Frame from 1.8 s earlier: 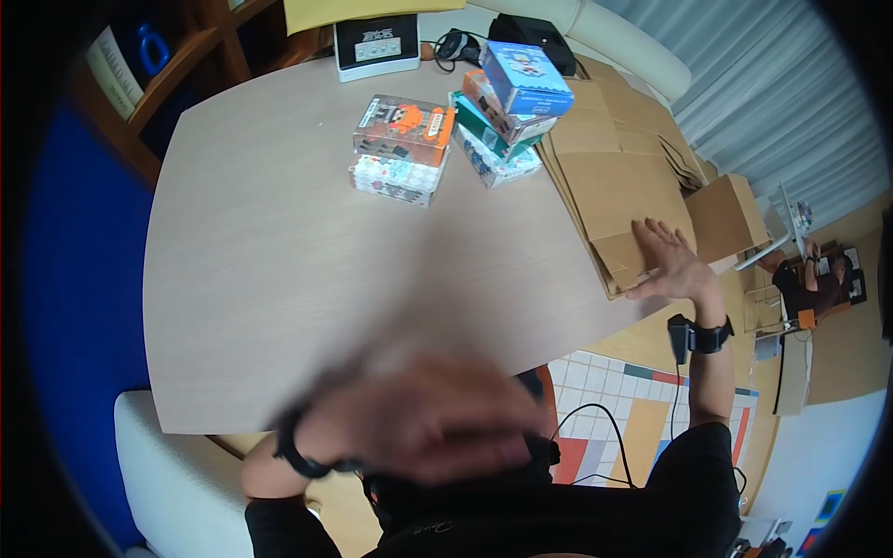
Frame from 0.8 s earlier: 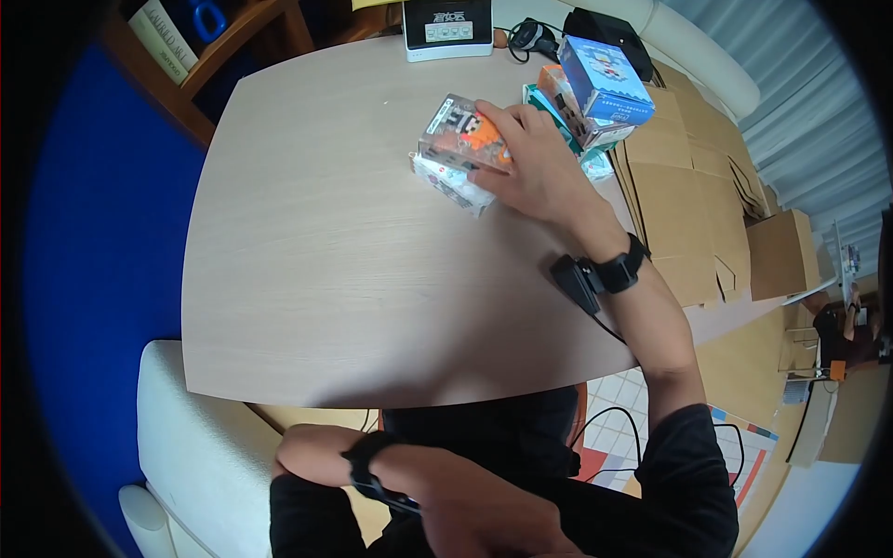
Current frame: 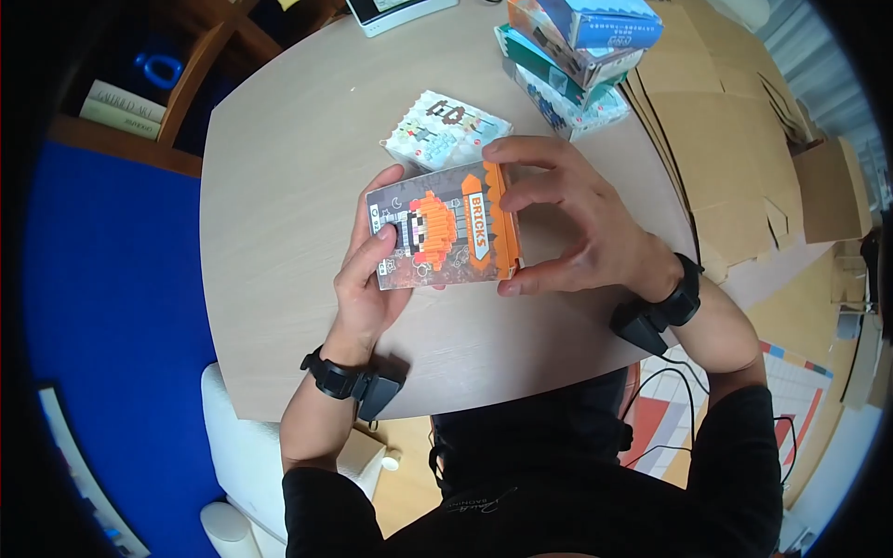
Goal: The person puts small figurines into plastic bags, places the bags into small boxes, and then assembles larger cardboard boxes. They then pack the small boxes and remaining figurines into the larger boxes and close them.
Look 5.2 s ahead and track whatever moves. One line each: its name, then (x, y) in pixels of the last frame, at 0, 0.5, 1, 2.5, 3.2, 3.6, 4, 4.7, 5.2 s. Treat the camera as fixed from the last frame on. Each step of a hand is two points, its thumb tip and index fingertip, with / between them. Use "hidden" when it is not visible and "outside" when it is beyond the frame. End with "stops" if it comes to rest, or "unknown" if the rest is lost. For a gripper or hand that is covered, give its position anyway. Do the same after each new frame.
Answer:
orange and gray BRICKS box: (444, 226) (457, 226) (442, 216) (441, 234) (372, 208) (316, 179) (291, 162) (241, 171) (240, 175)
clear bag of blue, green and orange figurines: hidden hidden hidden hidden (493, 182) (504, 224) (490, 259) stops
left hand: (384, 224)/(403, 170) (382, 220)/(408, 171) (364, 218)/(396, 171) (411, 251)/(372, 176) (326, 220)/(315, 160) (251, 225)/(276, 182) (259, 211)/(267, 179) (212, 214)/(213, 201) (216, 215)/(216, 201)
right hand: (511, 290)/(507, 209) (513, 282)/(528, 221) (523, 261)/(521, 223) (517, 218)/(509, 209) (560, 149)/(552, 155) (545, 156)/(540, 163) (512, 196)/(509, 192) (511, 190)/(506, 181) (512, 191)/(505, 181)

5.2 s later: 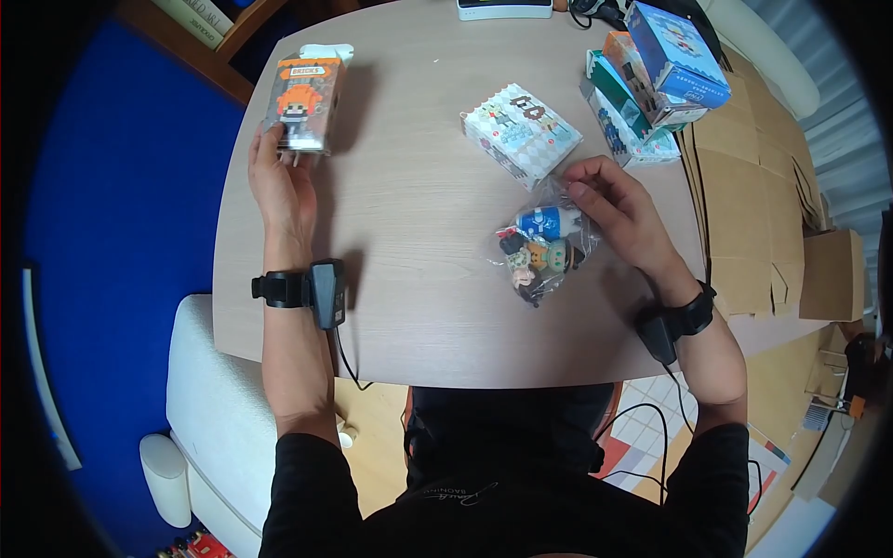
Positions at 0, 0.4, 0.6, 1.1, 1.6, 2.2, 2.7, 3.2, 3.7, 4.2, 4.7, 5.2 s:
orange and gray BRICKS box: (306, 102) (295, 121) (305, 126) stops
white flower-print box: (520, 133) (520, 133) (520, 133) (517, 126) (529, 142) (532, 177) (529, 177) (515, 170) (519, 180) (554, 206) (562, 218) (559, 206)
clear bag of blue, green and orange figurines: (540, 247) (541, 246) (544, 245) (554, 259) stops
left hand: (274, 128)/(274, 117) (298, 118)/(268, 115) (304, 109)/(280, 99) (480, 129)/(471, 122) (477, 152)/(481, 128) (491, 178)/(490, 122) (492, 181)/(482, 118) (470, 144)/(484, 111) (492, 180)/(470, 112) (525, 227)/(510, 131) (525, 230)/(519, 136) (521, 215)/(515, 136)
right hand: (575, 191)/(568, 182) (575, 191)/(568, 182) (574, 189)/(568, 183) (572, 166)/(564, 146) (596, 175)/(592, 141) (610, 185)/(612, 160) (601, 203)/(616, 158) (632, 193)/(620, 146) (607, 198)/(614, 171) (599, 228)/(587, 192) (597, 218)/(579, 190) (619, 200)/(597, 174)

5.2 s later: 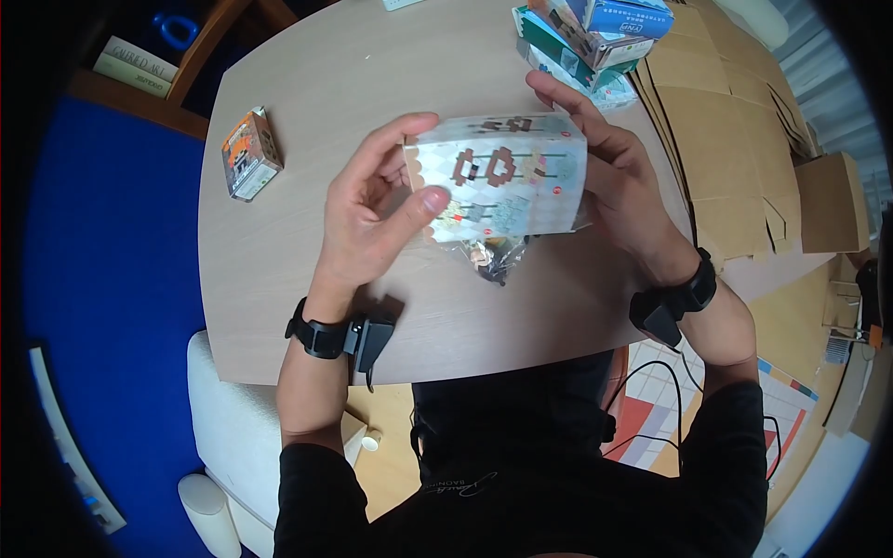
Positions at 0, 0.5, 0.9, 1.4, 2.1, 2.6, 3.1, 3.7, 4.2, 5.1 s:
white flower-print box: (497, 177) (293, 92) (208, 150) (223, 154) (231, 134) (227, 140) stops
blue cartoon box: (622, 15) (622, 15) (622, 15) (622, 15) (622, 15) (622, 15) outside outside (506, 62) (445, 167)
clear bag of red, white and black figurines: hidden (553, 107) (518, 145) (496, 139) (472, 153) (471, 151) (467, 118) (459, 104) stops
left hand: (446, 197)/(427, 116) (241, 133)/(253, 118) (196, 174)/(196, 174) (250, 159)/(196, 172) (256, 162)/(212, 146) (381, 187)/(355, 124) (506, 248)/(513, 161) unknown
right hand: (560, 157)/(528, 134) (608, 82)/(591, 76) (567, 108)/(558, 113) (536, 159)/(539, 100) (539, 176)/(519, 126) (547, 144)/(537, 93) (593, 28)/outside outside (566, 105)/(580, 10) (504, 232)/(509, 146)

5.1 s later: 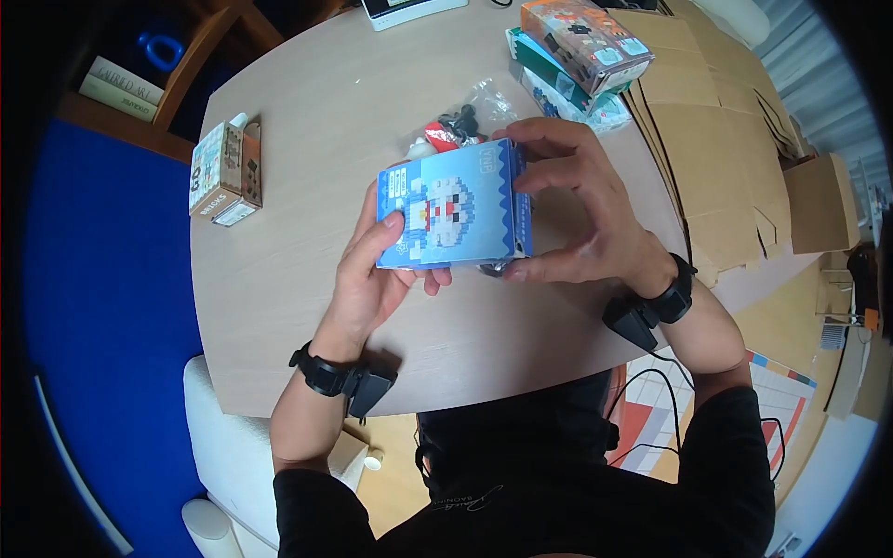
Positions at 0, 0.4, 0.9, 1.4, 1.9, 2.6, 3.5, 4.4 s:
blue cartoon box: (449, 206) (445, 211) (485, 206) (489, 205) (485, 211) (485, 211) (495, 177) (539, 126)
clear bag of white figurines: hidden hidden hidden hidden hidden hidden (378, 207) (405, 184)
left hand: (390, 210)/(413, 172) (382, 211)/(402, 165) (400, 258)/(396, 166) (407, 238)/(403, 188) (395, 228)/(394, 213) (425, 249)/(416, 205) (318, 189)/(343, 176) (358, 192)/(341, 153)
right hand: (510, 271)/(516, 188) (517, 267)/(514, 194) (515, 246)/(501, 167) (530, 201)/(502, 179) (538, 170)/(502, 192) (542, 169)/(503, 192) (556, 139)/(522, 165) (610, 112)/(540, 138)

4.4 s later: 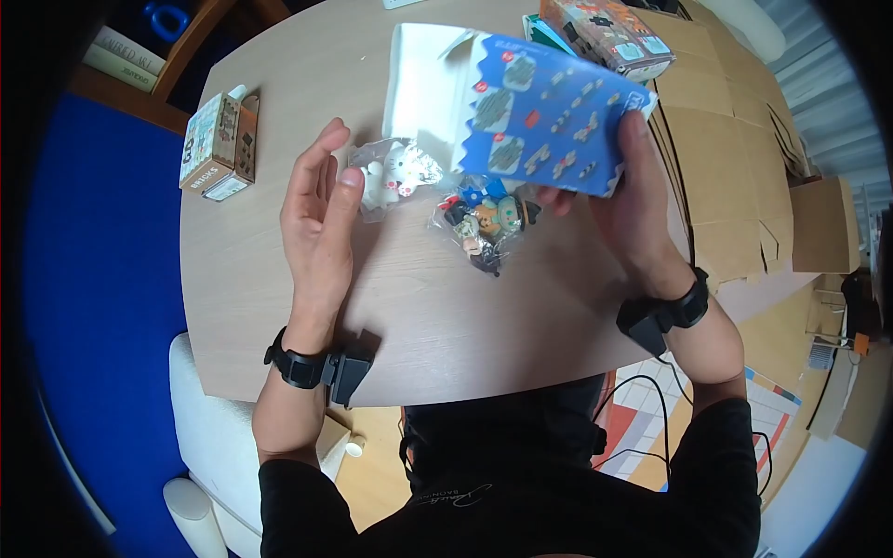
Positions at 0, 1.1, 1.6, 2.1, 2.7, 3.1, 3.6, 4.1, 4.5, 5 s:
blue cartoon box: (551, 116) (437, 186) (442, 183) (443, 176) (361, 169) (288, 189) (283, 196) (286, 195) (280, 196) (277, 199)
orange autumn flower box: (607, 33) (607, 33) (607, 33) (607, 33) (607, 33) (607, 33) (599, 36) (604, 38) (582, 54) (548, 79)
left hand: (355, 171)/(340, 128) (374, 228)/(395, 164) (371, 223)/(397, 170) (423, 249)/(418, 177) (313, 183)/(376, 143) (265, 178)/(377, 139) (286, 178)/(377, 140) (297, 180)/(379, 139) (281, 185)/(381, 150) (295, 181)/(373, 145)
right hand: (632, 107)/(555, 127) (493, 268)/(467, 223) (493, 265)/(470, 225) (492, 258)/(470, 216) (499, 256)/(480, 180) (549, 189)/(549, 125) (598, 87)/(635, 45) (620, 80)/(650, 51) (615, 115)/(657, 69) (587, 148)/(617, 88)

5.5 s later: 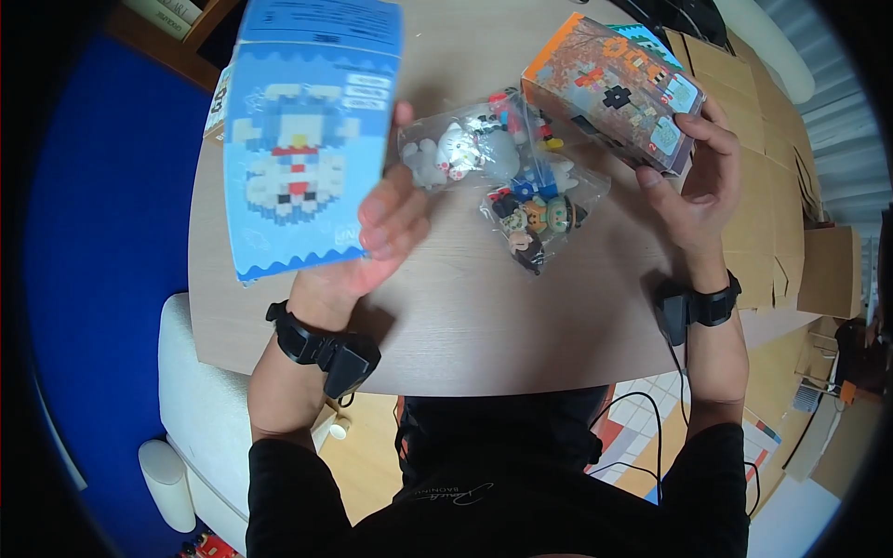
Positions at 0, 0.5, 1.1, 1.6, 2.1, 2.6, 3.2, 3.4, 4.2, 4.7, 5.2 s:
blue cartoon box: (310, 146) (195, 82) (232, 90) (242, 81) (231, 76) (227, 83) stops
orange autumn flower box: (614, 95) (618, 137) (574, 186) (567, 194) (566, 190) (568, 185) (537, 195) (527, 184) (523, 214) (544, 216) (531, 208)
left hand: (318, 138)/(410, 100) (154, 107)/(159, 99) (182, 101)/(197, 102) (197, 85)/(202, 71) (251, 88)/(211, 75) (447, 140)/(465, 117) (476, 213)/(480, 145) (470, 203)/(454, 121) (483, 241)/(426, 111) (487, 265)/(443, 121) (482, 228)/(445, 119)
right hand: (640, 168)/(681, 115) (656, 216)/(697, 168) (634, 252)/(649, 206) (621, 254)/(630, 214) (626, 250)/(637, 207) (621, 259)/(643, 203) (627, 255)/(628, 194) (638, 231)/(638, 184) (580, 249)/(561, 199) (588, 241)/(567, 197) (599, 218)/(566, 188)

